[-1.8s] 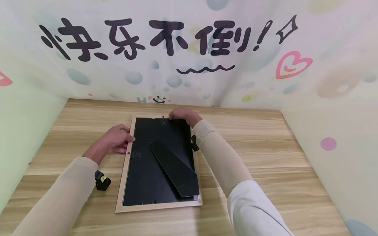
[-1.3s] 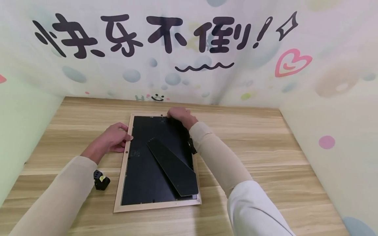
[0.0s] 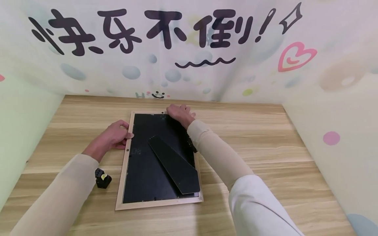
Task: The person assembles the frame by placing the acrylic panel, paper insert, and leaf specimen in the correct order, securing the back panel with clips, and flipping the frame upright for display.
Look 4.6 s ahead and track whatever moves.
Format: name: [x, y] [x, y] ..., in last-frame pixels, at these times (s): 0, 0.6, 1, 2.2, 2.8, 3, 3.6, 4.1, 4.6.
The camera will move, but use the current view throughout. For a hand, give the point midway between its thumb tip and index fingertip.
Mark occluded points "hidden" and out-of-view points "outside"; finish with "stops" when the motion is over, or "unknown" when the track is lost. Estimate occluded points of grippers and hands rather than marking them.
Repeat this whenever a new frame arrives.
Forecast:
wooden picture frame with leaf specimens: [159, 156] [160, 156] [159, 157] [159, 157] [160, 157] [161, 155] [161, 152] [163, 147] [162, 146]
left hand: [132, 132] [132, 132] [132, 132] [132, 132] [132, 130] [131, 128] [128, 124] [126, 120] [125, 120]
right hand: [170, 110] [171, 110] [170, 112] [173, 115] [177, 112] [177, 111] [190, 100] [195, 96] [195, 95]

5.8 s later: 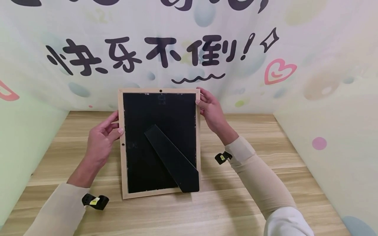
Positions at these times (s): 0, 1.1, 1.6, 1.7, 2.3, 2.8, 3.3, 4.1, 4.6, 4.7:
wooden picture frame with leaf specimens: [160, 142] [160, 131] [160, 129] [161, 129] [162, 129] [165, 128] stops
left hand: [121, 119] [116, 117] [115, 121] [116, 122] [121, 129] [130, 140] [138, 145] [142, 147] stops
right hand: [196, 93] [204, 85] [205, 82] [205, 82] [205, 80] [202, 75] [199, 73] [196, 77] [195, 82] [195, 85]

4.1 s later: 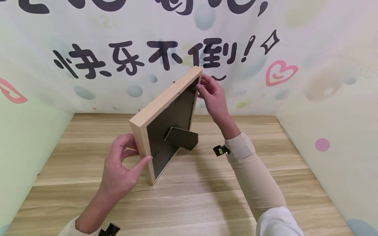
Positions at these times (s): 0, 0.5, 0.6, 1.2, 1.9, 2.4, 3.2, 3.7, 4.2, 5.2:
left hand: [144, 147] [144, 148] [144, 148] [144, 149] [148, 151] [159, 153] [165, 153] [168, 152] [169, 152] [179, 154]
right hand: [197, 79] [196, 84] [196, 87] [185, 116] [180, 132] [181, 130] [183, 128] [184, 128] [184, 126] [190, 123]

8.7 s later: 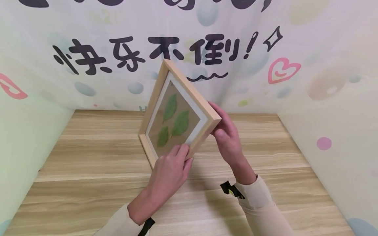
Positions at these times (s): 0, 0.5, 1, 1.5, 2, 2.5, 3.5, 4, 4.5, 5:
wooden picture frame with leaf specimens: [174, 121] [175, 121] [173, 123] [169, 128] [167, 128] [167, 127] [166, 121] [165, 119] stops
left hand: [189, 156] [189, 156] [184, 145] [146, 114] [131, 107] [129, 112] [126, 118] [126, 118] [127, 120] [127, 123]
right hand: [211, 116] [205, 116] [208, 115] [206, 112] [207, 107] [207, 101] [204, 82] [203, 78] stops

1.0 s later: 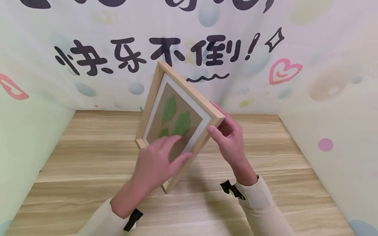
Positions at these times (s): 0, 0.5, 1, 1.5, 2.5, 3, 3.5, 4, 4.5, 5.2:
wooden picture frame with leaf specimens: [174, 125] [170, 130] [168, 129] [168, 128] [167, 122] [165, 119] stops
left hand: [185, 146] [147, 115] [132, 108] [130, 113] [127, 119] [127, 119] [128, 121] [127, 124] [129, 125] [131, 129]
right hand: [209, 116] [207, 113] [208, 108] [208, 102] [205, 83] [205, 79] stops

